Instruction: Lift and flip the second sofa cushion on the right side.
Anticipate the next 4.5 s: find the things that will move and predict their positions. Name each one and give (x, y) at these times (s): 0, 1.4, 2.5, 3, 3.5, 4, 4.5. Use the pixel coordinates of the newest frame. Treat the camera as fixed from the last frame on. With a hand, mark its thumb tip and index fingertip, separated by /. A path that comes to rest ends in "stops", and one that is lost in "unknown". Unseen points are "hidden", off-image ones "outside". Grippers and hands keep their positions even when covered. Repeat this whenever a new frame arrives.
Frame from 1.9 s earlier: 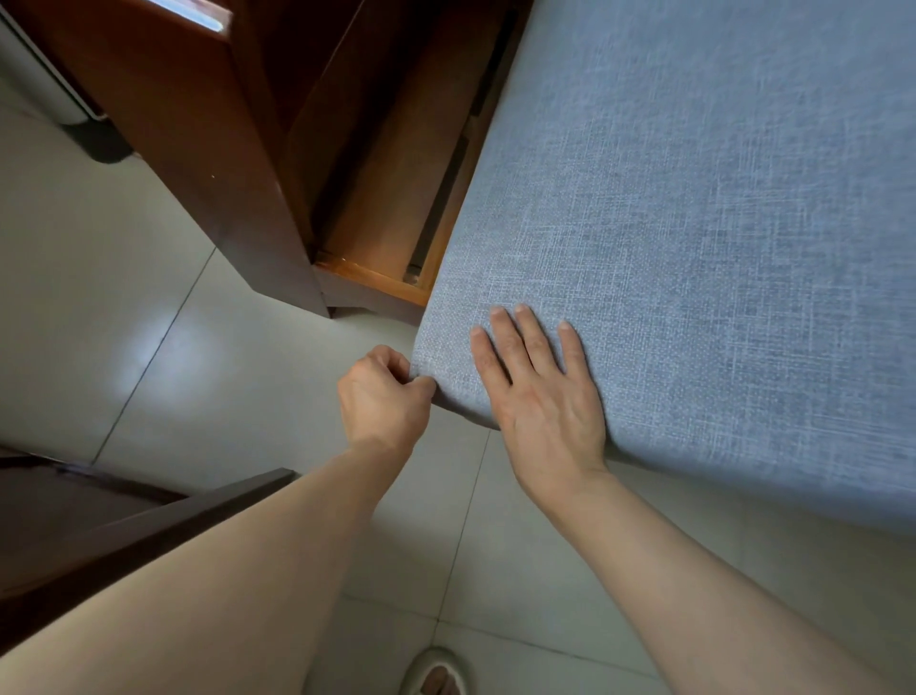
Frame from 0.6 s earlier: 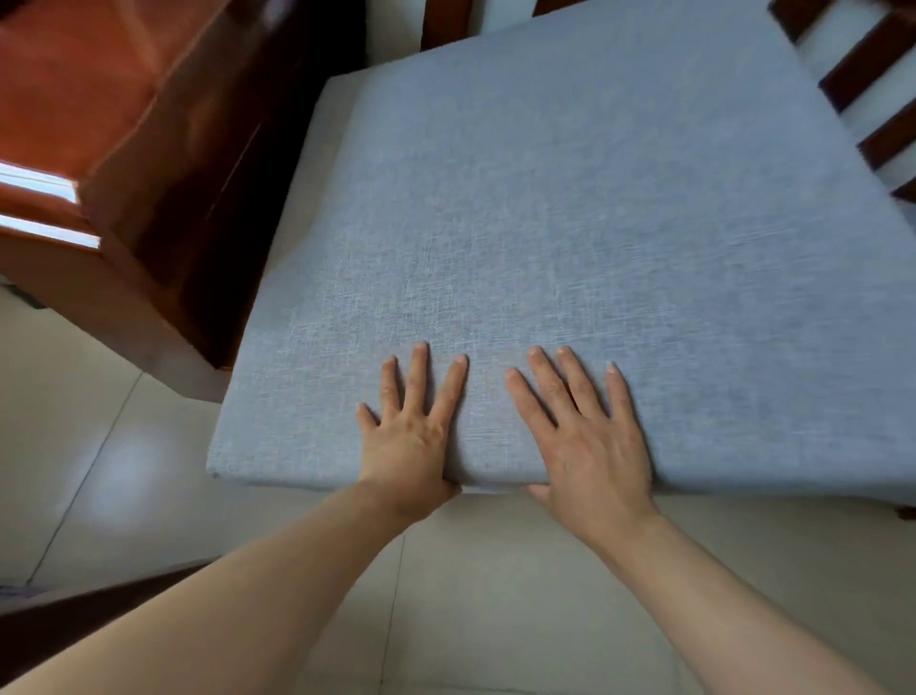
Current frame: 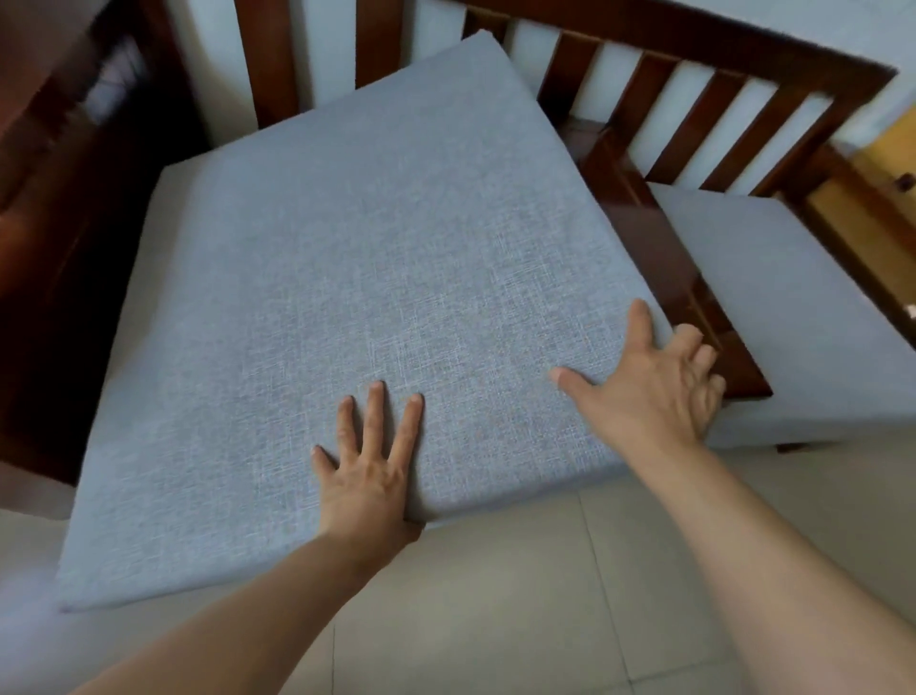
blue-gray fabric sofa cushion: (372, 287) (359, 295) (356, 186) (372, 178) (372, 203) (369, 243) (322, 276)
left hand: (436, 509)/(408, 392) (547, 483)/(528, 372) (591, 210)/(580, 224) (565, 210)/(537, 219) (551, 241)/(533, 241) (525, 307)/(519, 302) (442, 349)/(462, 318)
right hand: (552, 364)/(641, 298) (544, 350)/(618, 311) (564, 258)/(603, 273) (538, 239)/(570, 268) (519, 300)/(559, 313) (470, 367)/(526, 342) (449, 389)/(489, 348)

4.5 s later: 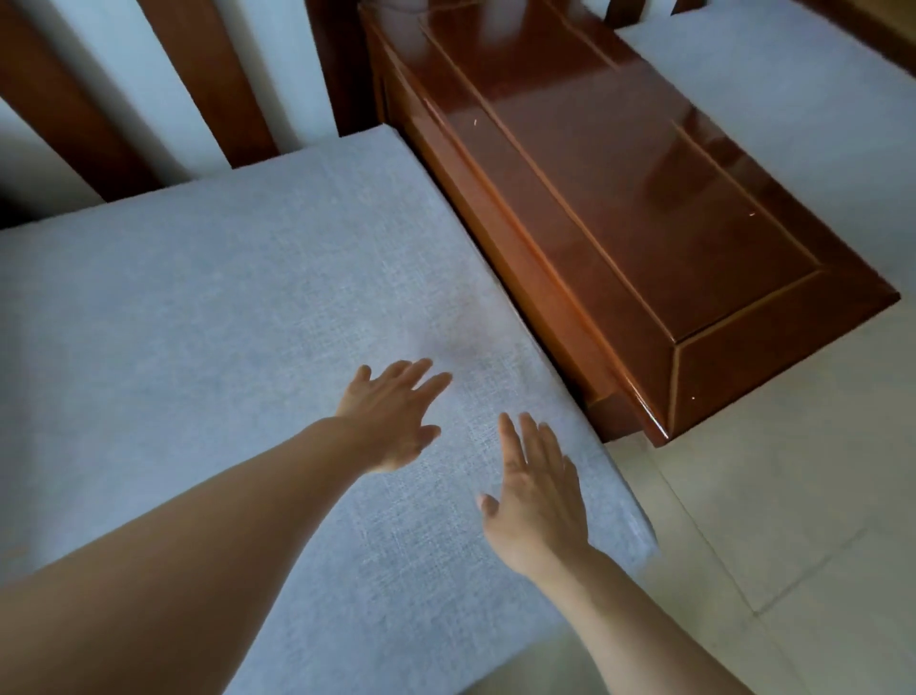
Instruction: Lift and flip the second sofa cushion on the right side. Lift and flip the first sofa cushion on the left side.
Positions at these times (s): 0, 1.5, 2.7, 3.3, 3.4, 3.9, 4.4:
left hand: (445, 422)/(452, 360) outside/(254, 571) unknown
right hand: (478, 479)/(508, 397) (362, 635)/(360, 536) unknown

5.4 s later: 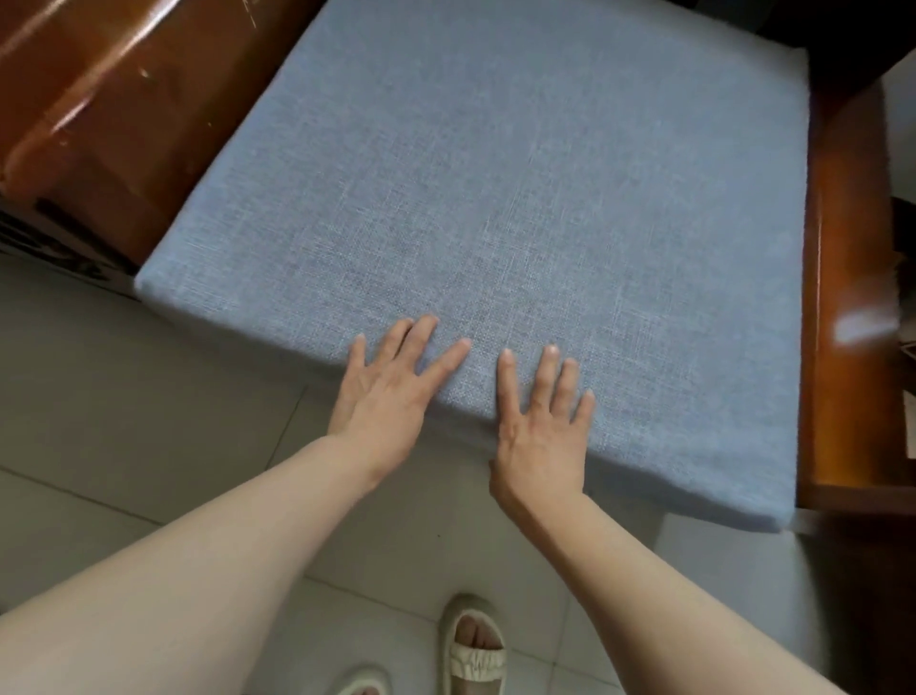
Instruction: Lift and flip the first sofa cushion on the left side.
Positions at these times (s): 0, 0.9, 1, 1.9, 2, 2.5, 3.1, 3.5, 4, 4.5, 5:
blue-gray fabric sofa cushion: (522, 215) (537, 229) (533, 224) (522, 217) (522, 224) (509, 282) (491, 305) stops
left hand: (413, 401)/(467, 325) (375, 369)/(403, 383) (369, 379)/(403, 390) (362, 392)/(391, 407) (354, 407)/(385, 422) (314, 527)/(351, 528) (330, 592)/(341, 562) (417, 430)/(423, 372) (400, 157)/(394, 111) (409, 43)/outside (544, 79)/(540, 31)
right hand: (502, 432)/(512, 343) (529, 421)/(514, 420) (530, 411)/(513, 412) (525, 437)/(507, 436) (523, 463)/(507, 458) (492, 598)/(473, 594) (438, 620)/(451, 582) (517, 459)/(537, 391) (476, 193)/(496, 137) (426, 33)/(453, 3) (573, 57)/(599, 33)

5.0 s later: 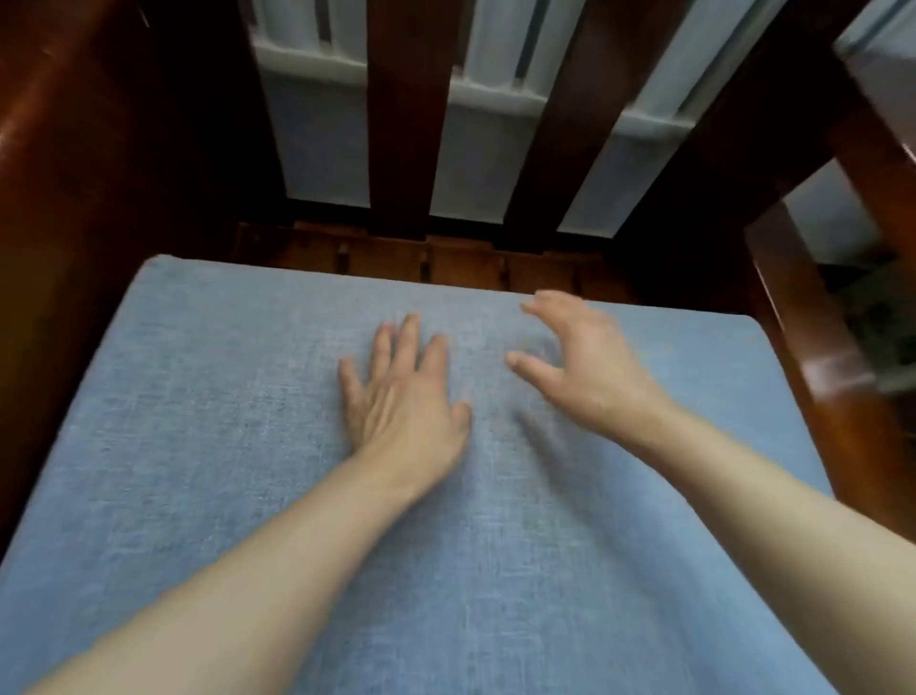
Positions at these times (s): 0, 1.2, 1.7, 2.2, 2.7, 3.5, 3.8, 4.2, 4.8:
left hand: (469, 375)/(441, 305) (449, 609)/(384, 510) outside outside outside outside outside unknown
right hand: (501, 345)/(518, 289) (685, 528)/(695, 437) outside/(171, 585) outside outside outside outside unknown

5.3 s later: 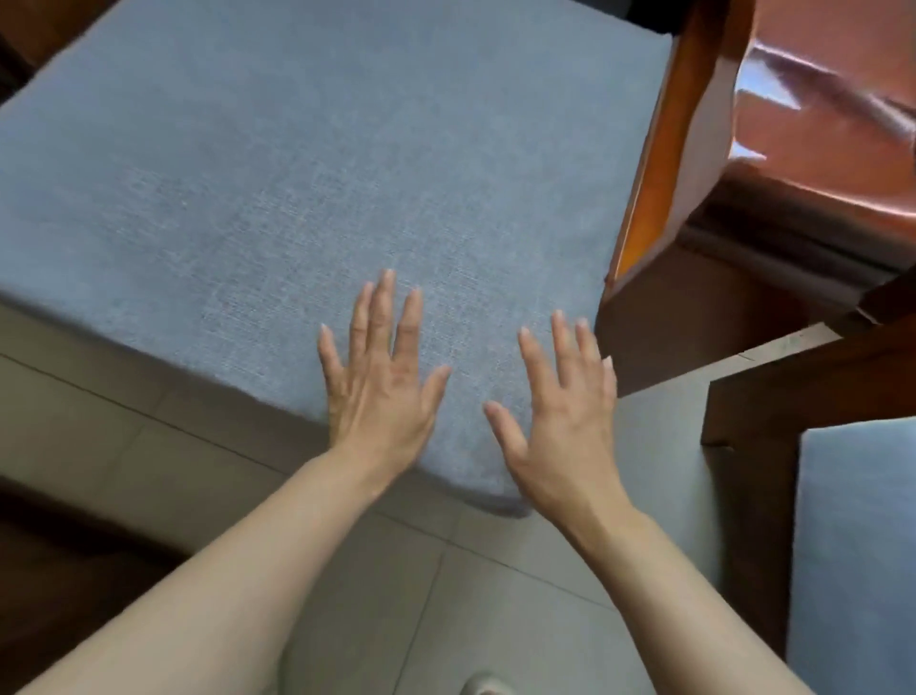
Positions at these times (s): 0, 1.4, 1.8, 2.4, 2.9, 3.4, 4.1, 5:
blue-gray fabric sofa cushion: (358, 179) (360, 184) (349, 189) (330, 177) (324, 183) (315, 203) (304, 228) (326, 241)
left hand: (449, 360)/(417, 283) (475, 447)/(486, 402) (469, 485)/(468, 434) (399, 452)/(411, 443) (386, 450)/(401, 464) (361, 498)/(377, 519) (349, 551)/(362, 568) (507, 579)/(491, 517)
right hand: (490, 394)/(524, 324) (483, 485)/(506, 438) (474, 481)/(496, 449) (469, 467)/(460, 469) (471, 463)/(457, 486) (451, 508)/(435, 534) (426, 592)/(433, 576) (498, 480)/(529, 460)

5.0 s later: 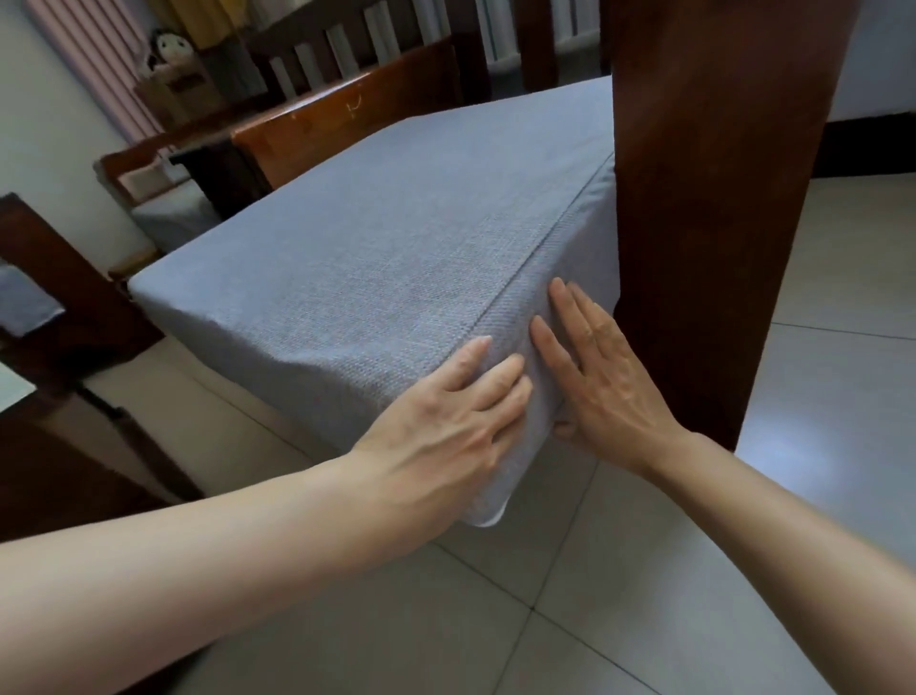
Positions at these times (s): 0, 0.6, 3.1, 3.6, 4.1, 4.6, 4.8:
blue-gray fabric sofa cushion: (408, 251) (415, 251) outside outside outside outside outside
left hand: (483, 444)/(488, 398) (511, 493)/(516, 480) outside outside outside outside outside
right hand: (547, 431)/(529, 313) (547, 377)/(534, 306) outside outside outside outside outside

